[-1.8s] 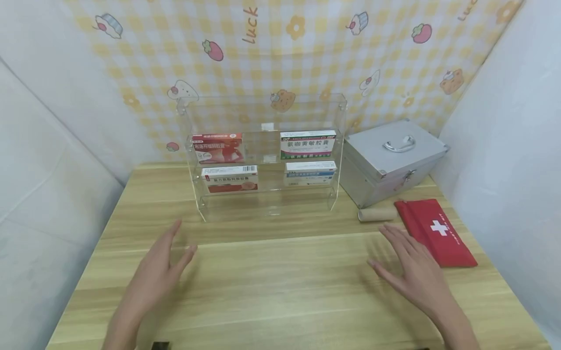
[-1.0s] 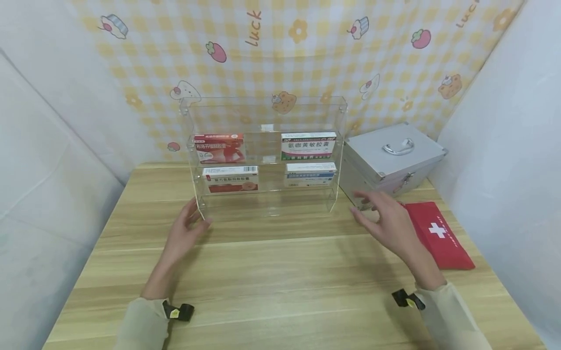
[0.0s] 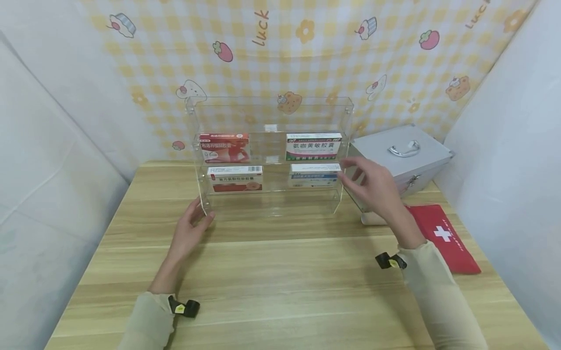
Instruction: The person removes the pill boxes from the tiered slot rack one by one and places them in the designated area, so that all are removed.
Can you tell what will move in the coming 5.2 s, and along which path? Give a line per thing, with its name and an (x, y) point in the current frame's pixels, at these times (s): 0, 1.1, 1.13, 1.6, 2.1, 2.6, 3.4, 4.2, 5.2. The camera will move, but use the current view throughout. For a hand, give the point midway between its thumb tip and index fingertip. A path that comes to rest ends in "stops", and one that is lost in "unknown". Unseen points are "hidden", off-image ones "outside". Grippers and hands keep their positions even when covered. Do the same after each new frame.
right hand: (338, 170) (336, 164) (336, 164) (335, 164) (332, 165) (329, 167) stops

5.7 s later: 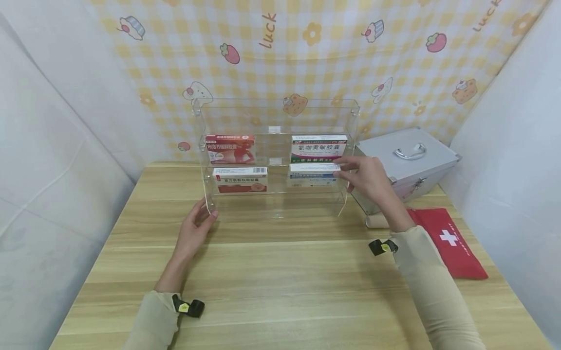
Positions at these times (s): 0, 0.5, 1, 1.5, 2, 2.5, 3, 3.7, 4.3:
white and blue pill box: (314, 175) (315, 173) (317, 170) (319, 168) (320, 166) (323, 163) (324, 163) (325, 165) (325, 171)
right hand: (332, 169) (334, 166) (335, 164) (338, 162) (341, 159) (346, 155) (347, 155) (349, 157) (349, 161)

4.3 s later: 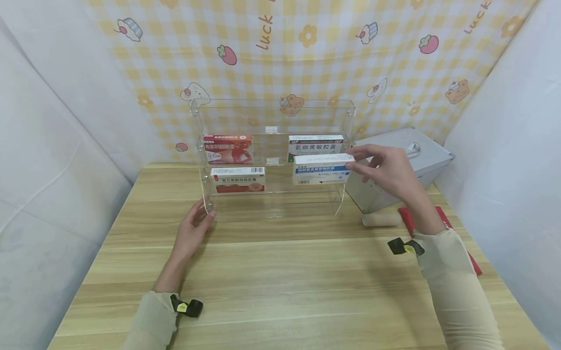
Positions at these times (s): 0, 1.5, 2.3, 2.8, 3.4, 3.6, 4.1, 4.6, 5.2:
white and blue pill box: (322, 170) (321, 187) (320, 195) (321, 201) (321, 207) (320, 210) (320, 217) (320, 222) (320, 230)
right hand: (345, 160) (345, 175) (344, 182) (344, 187) (342, 194) (340, 197) (339, 204) (340, 210) (336, 216)

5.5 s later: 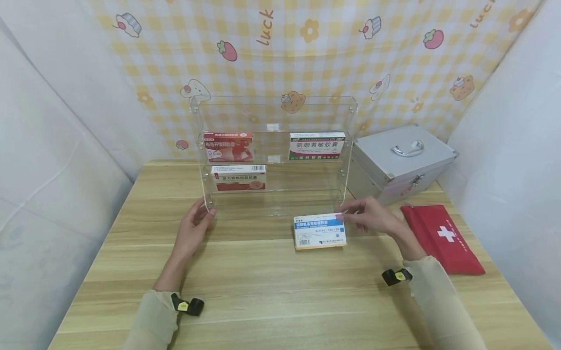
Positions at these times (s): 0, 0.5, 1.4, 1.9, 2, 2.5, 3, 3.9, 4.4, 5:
right hand: (336, 219) (335, 218) (331, 220) (330, 220) (329, 220) (329, 221) (329, 222) (332, 219) (331, 207) (303, 184)

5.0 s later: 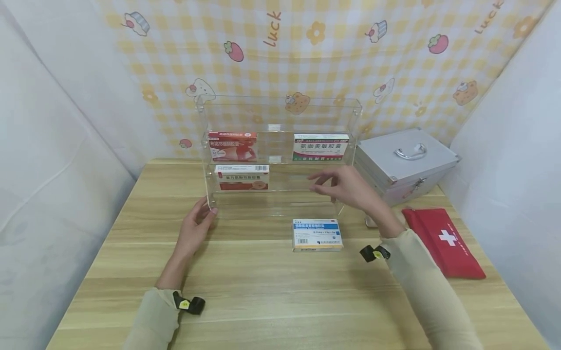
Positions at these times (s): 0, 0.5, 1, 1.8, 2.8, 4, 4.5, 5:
right hand: (307, 185) (289, 171) (275, 167) (266, 166) (260, 170) (257, 173) (258, 171) (260, 168)

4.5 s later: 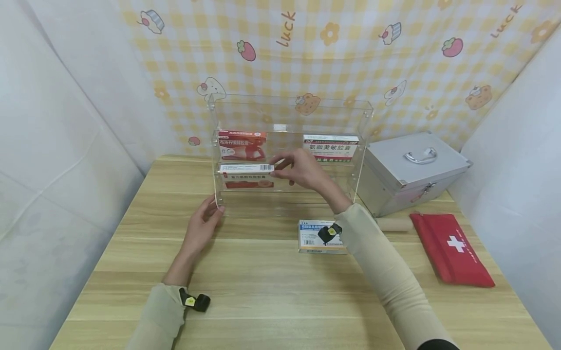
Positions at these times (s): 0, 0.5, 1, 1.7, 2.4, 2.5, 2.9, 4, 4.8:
white and red pill box: (247, 177) (249, 174) (251, 170) (250, 163) (251, 162) (251, 163) (251, 167) (250, 194) (251, 209)
right hand: (267, 171) (269, 168) (271, 164) (272, 158) (275, 156) (275, 156) (276, 159) (274, 184) (275, 198)

